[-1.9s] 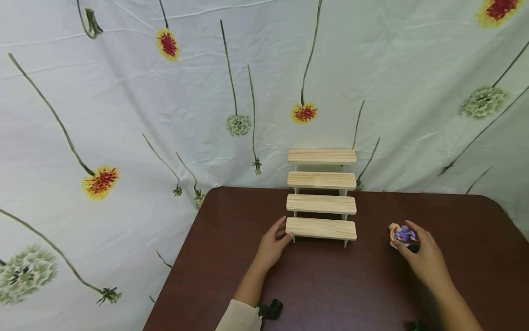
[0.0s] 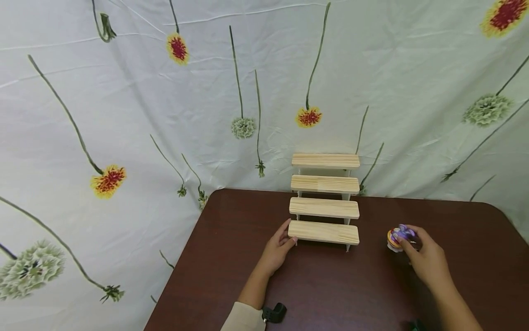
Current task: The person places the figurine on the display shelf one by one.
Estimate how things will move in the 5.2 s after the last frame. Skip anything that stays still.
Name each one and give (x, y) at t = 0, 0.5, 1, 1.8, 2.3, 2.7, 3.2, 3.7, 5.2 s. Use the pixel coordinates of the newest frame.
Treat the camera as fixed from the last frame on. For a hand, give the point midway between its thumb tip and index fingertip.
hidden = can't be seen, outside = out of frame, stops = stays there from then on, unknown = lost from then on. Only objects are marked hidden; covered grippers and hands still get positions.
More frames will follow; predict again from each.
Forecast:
purple and orange figurine: (400, 237) (395, 232) (384, 231) (361, 229) (347, 229) (338, 228) (324, 225) (317, 222) (311, 224)
right hand: (390, 231) (386, 226) (375, 226) (351, 224) (335, 225) (326, 224) (313, 221) (305, 218) (299, 220)

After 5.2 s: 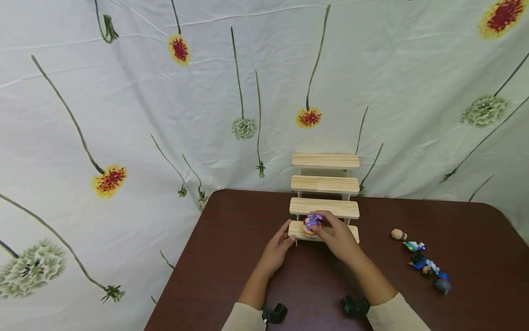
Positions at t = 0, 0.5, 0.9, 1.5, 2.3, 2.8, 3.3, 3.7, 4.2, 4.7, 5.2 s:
right hand: (300, 220) (307, 218) (315, 218) (331, 218) (354, 229) (367, 235) (381, 238) (392, 241) (403, 246) (409, 249) (408, 252)

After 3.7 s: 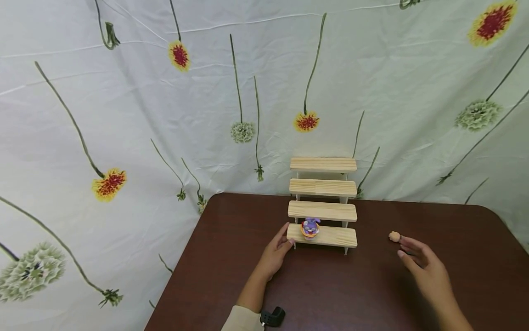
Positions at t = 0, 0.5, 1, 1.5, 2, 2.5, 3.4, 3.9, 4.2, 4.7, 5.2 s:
black-haired figurine in blue shirt: (416, 265) (416, 265) (416, 265) (417, 263) (417, 263) (416, 264) (414, 261) (413, 260) (411, 260) (408, 259) (403, 256)
right hand: (389, 243) (400, 248) (406, 251) (406, 254) (404, 254) (401, 257) (403, 254) (402, 253) (400, 252) (393, 252) (391, 250)

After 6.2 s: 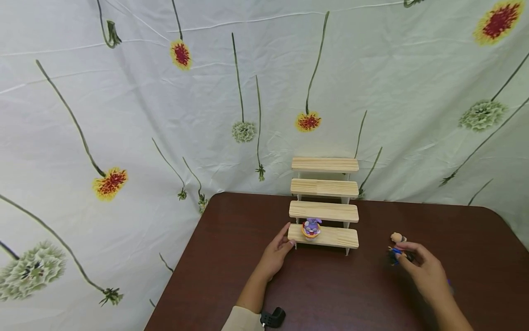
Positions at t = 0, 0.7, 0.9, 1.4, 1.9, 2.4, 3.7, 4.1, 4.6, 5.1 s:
black-haired figurine in blue shirt: (398, 253) (387, 246) (386, 245) (378, 241) (369, 239) (365, 237) (344, 234) (339, 233) stops
right hand: (384, 247) (374, 242) (373, 241) (366, 236) (358, 234) (351, 228) (331, 226) (325, 226) (320, 226) (319, 226)

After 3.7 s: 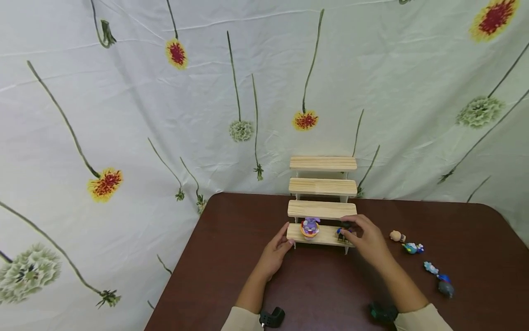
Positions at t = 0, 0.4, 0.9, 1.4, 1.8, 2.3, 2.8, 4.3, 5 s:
black-haired figurine in blue shirt: (343, 233) (337, 232) (334, 231) stops
right hand: (329, 225) (323, 225) (319, 225) (318, 225) (317, 226) (318, 225) (322, 222) (349, 225) (364, 233)

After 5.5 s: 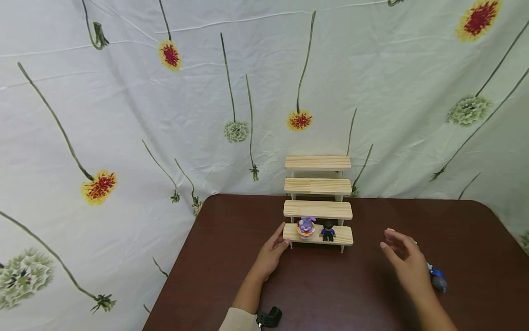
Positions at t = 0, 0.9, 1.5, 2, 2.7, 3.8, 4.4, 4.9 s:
right hand: (372, 236) (399, 245) (417, 252) (425, 258) (427, 268) (423, 274) stops

